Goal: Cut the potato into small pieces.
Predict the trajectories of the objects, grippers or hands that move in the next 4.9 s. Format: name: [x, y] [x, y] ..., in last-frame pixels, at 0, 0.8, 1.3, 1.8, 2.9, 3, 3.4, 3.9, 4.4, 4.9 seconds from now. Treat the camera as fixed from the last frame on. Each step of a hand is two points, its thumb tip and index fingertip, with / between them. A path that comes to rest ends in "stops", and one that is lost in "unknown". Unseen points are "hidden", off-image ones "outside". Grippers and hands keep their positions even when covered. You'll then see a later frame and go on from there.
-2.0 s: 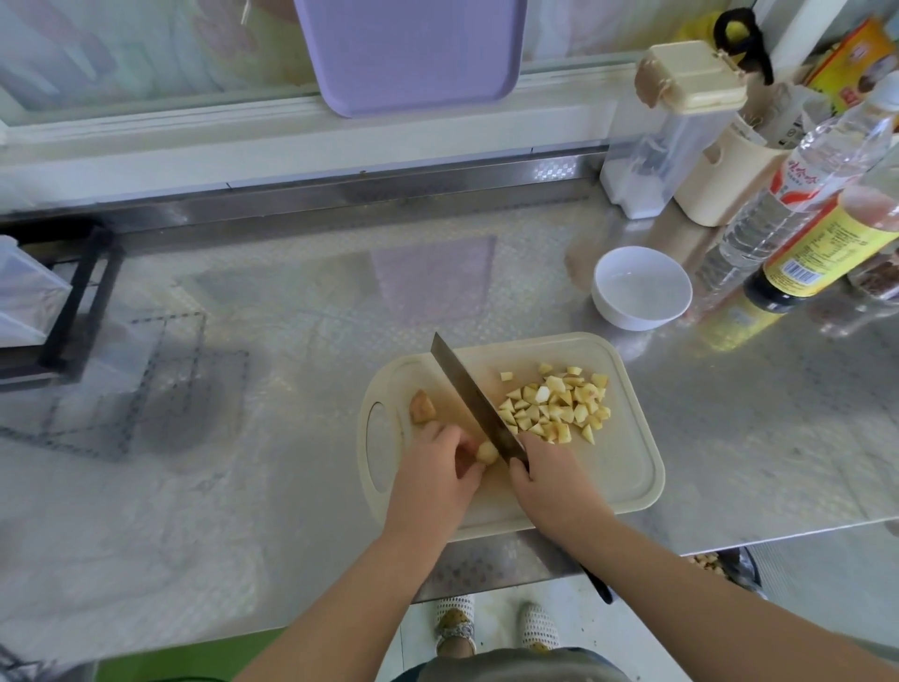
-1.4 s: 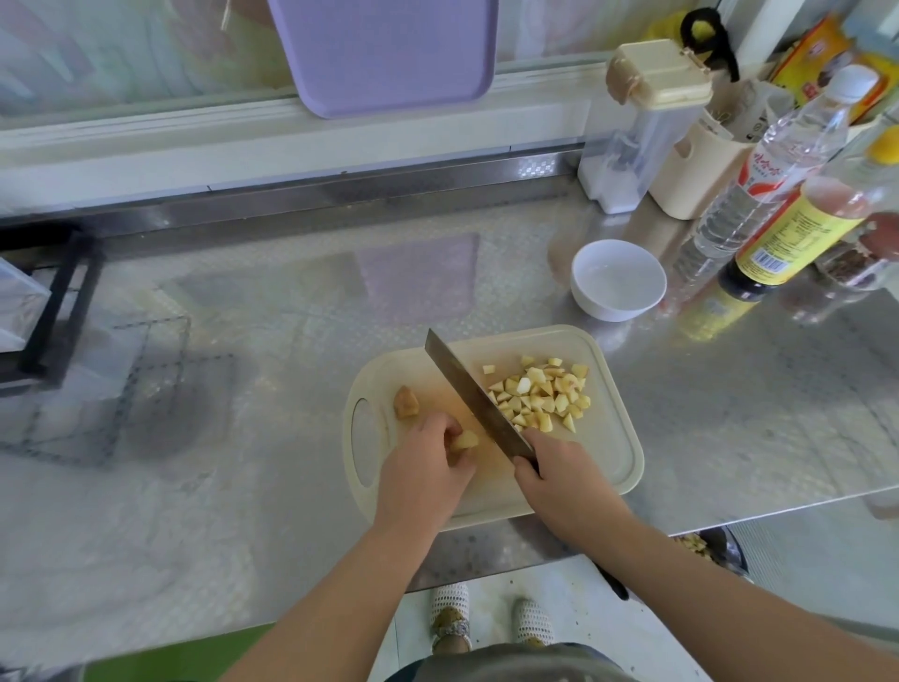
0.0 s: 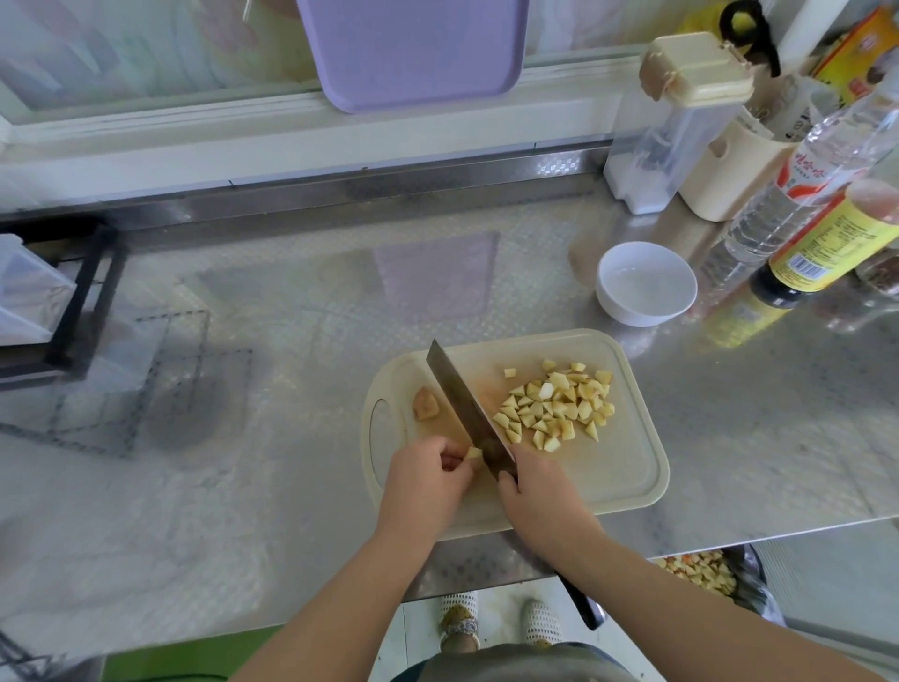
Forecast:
kitchen knife with black handle: [486, 439] [504, 439] [503, 446] [496, 446] [514, 427] [513, 434] [497, 445] [488, 447] [511, 433] [494, 438]
left hand: [479, 458]/[471, 463] [479, 449]/[471, 441] [479, 462]/[474, 459] [477, 462]/[473, 458] [482, 478]/[477, 463] [481, 476]/[476, 460] [478, 456]/[472, 452] [478, 456]/[474, 455] stops
right hand: [506, 470]/[505, 477] [526, 471]/[530, 488] [528, 482]/[533, 498] [520, 481]/[522, 494] [536, 461]/[543, 477] [536, 467]/[542, 483] [517, 483]/[519, 498] [508, 481]/[508, 489] [532, 470]/[538, 487] [520, 478]/[521, 485]

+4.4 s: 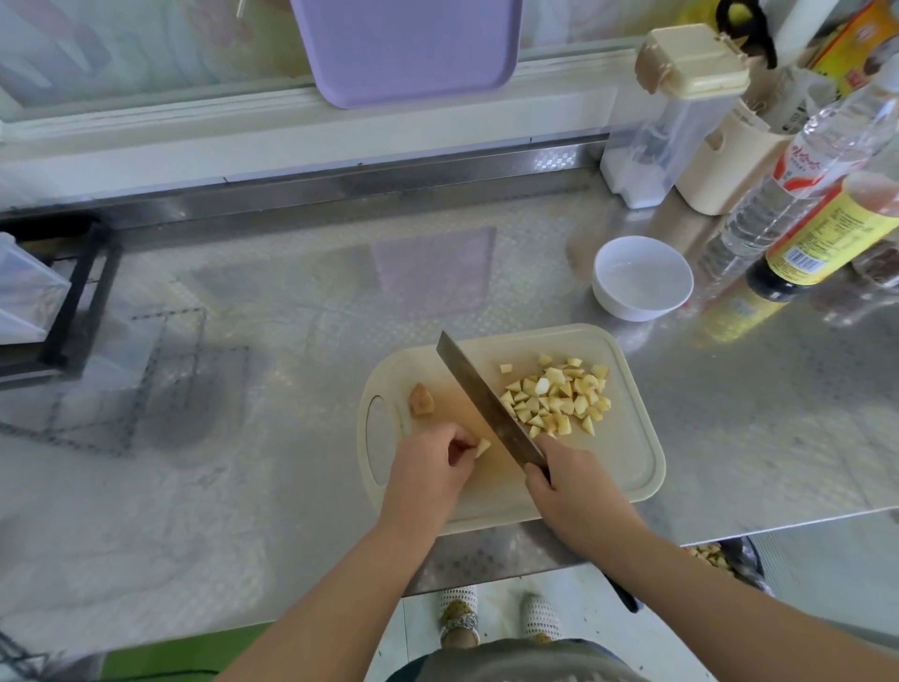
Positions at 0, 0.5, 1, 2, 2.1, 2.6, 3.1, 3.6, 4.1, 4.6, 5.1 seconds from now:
kitchen knife with black handle: [507, 429] [490, 434] [484, 426] [572, 428] [574, 429] [570, 420] [502, 413] [514, 406] [496, 410] [493, 425] [481, 422]
potato wedge with brown skin: [421, 401] [421, 401] [421, 401] [421, 401] [421, 401] [421, 401] [417, 397] [452, 416] [442, 421] [464, 425] [461, 425]
left hand: [477, 451]/[479, 447] [480, 451]/[475, 447] [481, 449]/[474, 449] [541, 435]/[559, 428] [549, 433]/[563, 424] [527, 358]/[547, 346] [428, 404]/[416, 366] [460, 425]/[460, 402] [447, 428]/[435, 403] [475, 439]/[460, 420] [474, 437]/[461, 421]
right hand: [528, 465]/[534, 482] [516, 473]/[518, 481] [512, 458]/[511, 472] [579, 441]/[582, 418] [584, 442]/[586, 423] [589, 440]/[589, 418] [519, 437]/[514, 433] [530, 438]/[531, 440] [516, 441]/[521, 455] [519, 452]/[519, 467] [513, 454]/[514, 462]

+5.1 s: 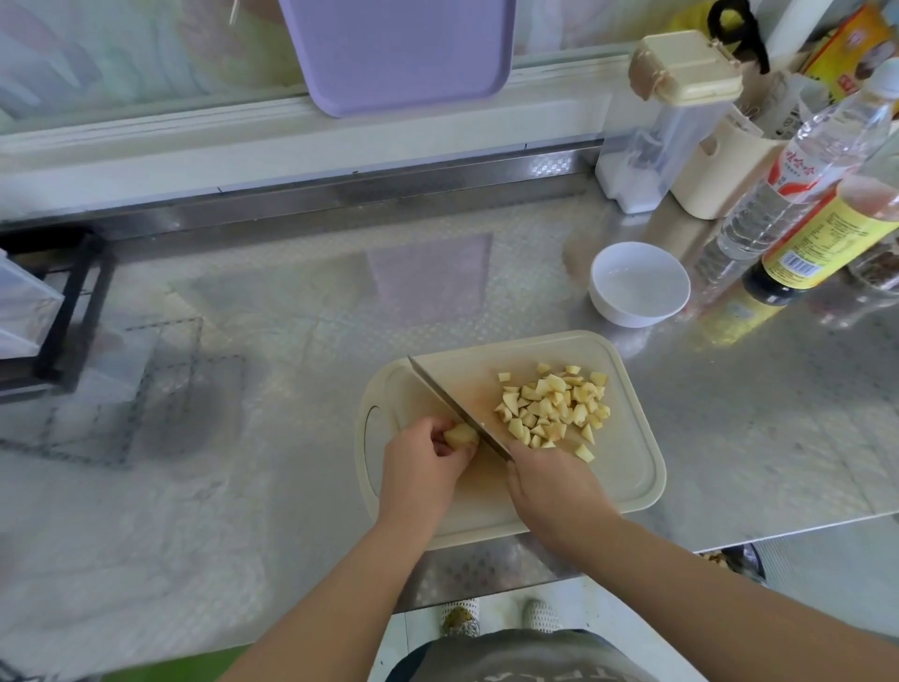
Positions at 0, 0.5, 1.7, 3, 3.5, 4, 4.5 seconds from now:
kitchen knife with black handle: [480, 432] [503, 426] [499, 419] [491, 421] [493, 441] [490, 443] [479, 436]
potato wedge with brown skin: [461, 436] [458, 445] [462, 450] [463, 451] stops
left hand: [474, 447]/[460, 431] [471, 453]/[456, 437] [467, 458]/[462, 436] [476, 462]/[461, 431] [471, 469]/[460, 461] [478, 461]/[464, 459] [477, 459]/[461, 471]
right hand: [513, 463]/[514, 472] [528, 455]/[534, 480] [519, 445]/[522, 469] [510, 448]/[515, 472] [521, 472]/[532, 497] [515, 475]/[517, 497] [503, 465]/[499, 475]

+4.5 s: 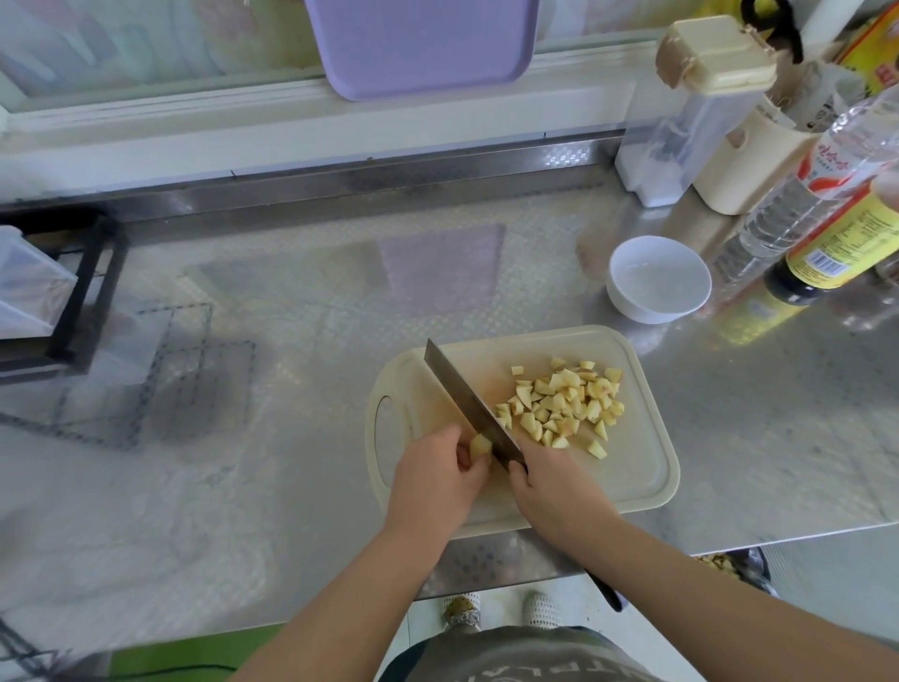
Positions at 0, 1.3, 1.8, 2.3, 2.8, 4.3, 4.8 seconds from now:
kitchen knife with black handle: [490, 429] [484, 431] [505, 424] [504, 438] [489, 451] [487, 451] [478, 444]
potato wedge with brown skin: [479, 446] [475, 447] [470, 451] [476, 461] [478, 464] [473, 463] [468, 465]
left hand: [488, 452]/[471, 463] [478, 454]/[470, 447] [483, 463]/[473, 444] [472, 466]/[468, 450] [475, 463]/[466, 460] stops
right hand: [514, 459]/[509, 468] [507, 458]/[514, 474] [531, 456]/[544, 482] [530, 473]/[537, 495] [519, 488]/[525, 511] [509, 484]/[510, 501] [495, 470]/[495, 479]

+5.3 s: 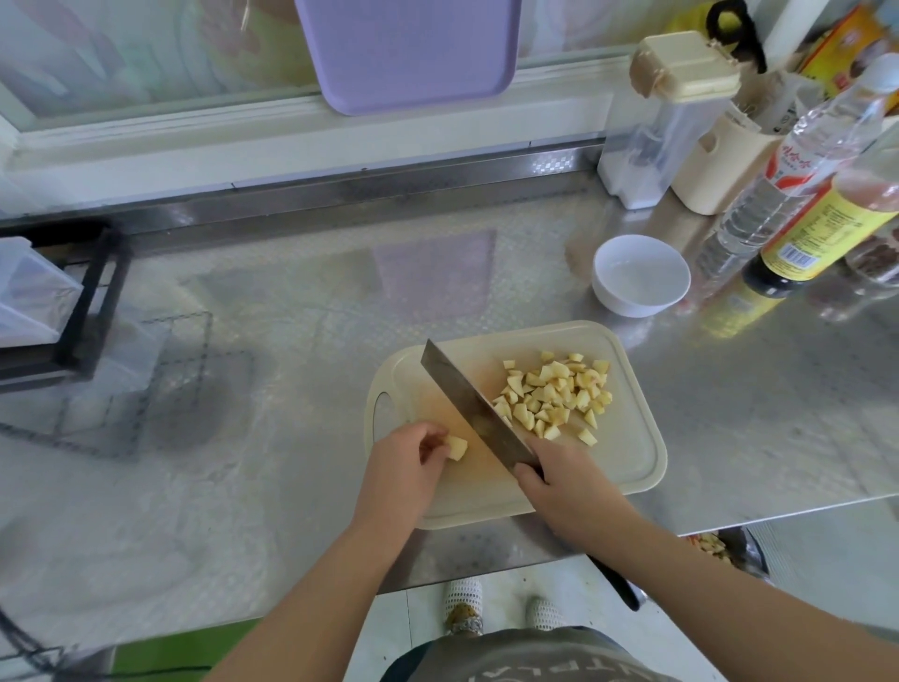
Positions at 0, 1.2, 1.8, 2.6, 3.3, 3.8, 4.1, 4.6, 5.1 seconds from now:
kitchen knife with black handle: [497, 436] [461, 433] [484, 438] [472, 431] [478, 439] [474, 438] [488, 432] [481, 437] [476, 430]
potato wedge with brown skin: [455, 447] [455, 450] [459, 455] [460, 453] [469, 453] [466, 452] [472, 454] [475, 446] [470, 441]
left hand: [446, 446]/[449, 432] [459, 451]/[449, 444] [460, 455]/[453, 450] [465, 454]/[454, 457] [463, 456]/[461, 453] [469, 452]/[464, 461] [472, 452]/[469, 455] [469, 448]/[472, 447] [464, 439]/[465, 440]
right hand: [520, 464]/[529, 484] [485, 456]/[492, 468] [506, 467]/[513, 486] [494, 459]/[496, 473] [506, 476]/[507, 489] [498, 464]/[501, 477] [515, 468]/[520, 480] [510, 473]/[514, 483] [504, 462]/[505, 474]

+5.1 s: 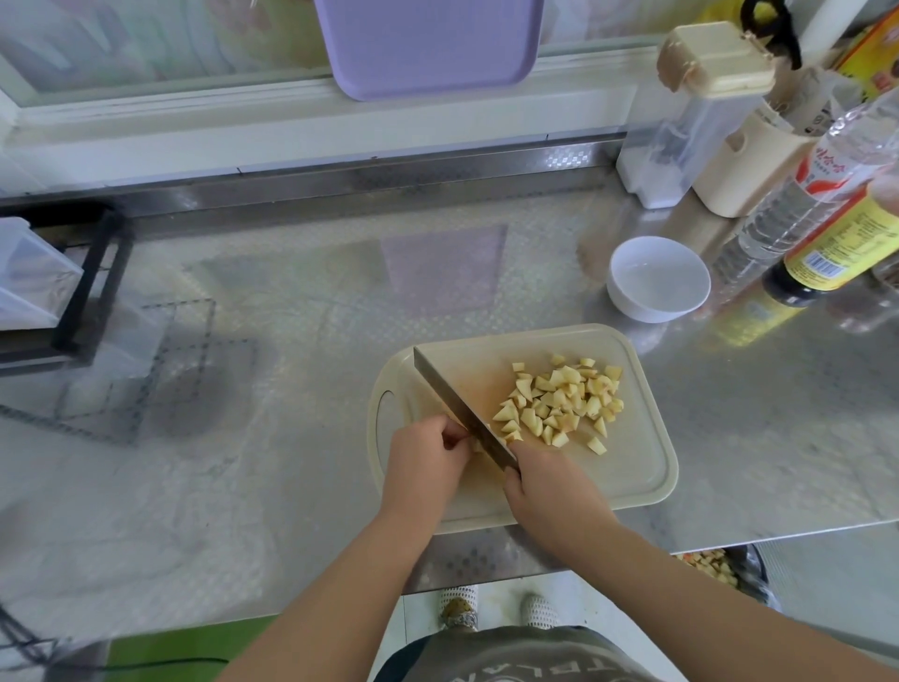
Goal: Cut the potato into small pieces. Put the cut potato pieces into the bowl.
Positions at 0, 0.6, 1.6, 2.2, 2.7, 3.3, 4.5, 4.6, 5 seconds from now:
kitchen knife with black handle: [482, 433] [525, 392] [611, 418] [691, 343] [747, 273] [667, 301] [636, 397] [636, 382] [544, 305]
small white bowl: [659, 278] [659, 278] [659, 278] [659, 278] [657, 277] [509, 278] [502, 292] [502, 292] hidden
potato wedge with brown skin: [475, 444] [493, 441] hidden hidden hidden hidden hidden hidden hidden
bunch of diced potato pieces: [563, 401] [563, 401] [563, 401] [563, 401] [563, 401] [563, 401] [608, 367] [608, 352] hidden
left hand: [469, 442]/[470, 444] [489, 444]/[493, 443] [547, 412]/[550, 410] [505, 393]/[511, 390] [613, 281]/[584, 286] [465, 297]/[460, 291] [607, 360]/[596, 331] [604, 342]/[594, 311] [506, 262]/[497, 240]
right hand: [510, 467]/[510, 480] [544, 421]/[550, 441] [648, 428]/[647, 418] [727, 372]/[730, 344] [738, 299]/[745, 292] [663, 319]/[668, 313] [639, 430]/[637, 447] [638, 414]/[636, 436] [549, 318]/[545, 334]

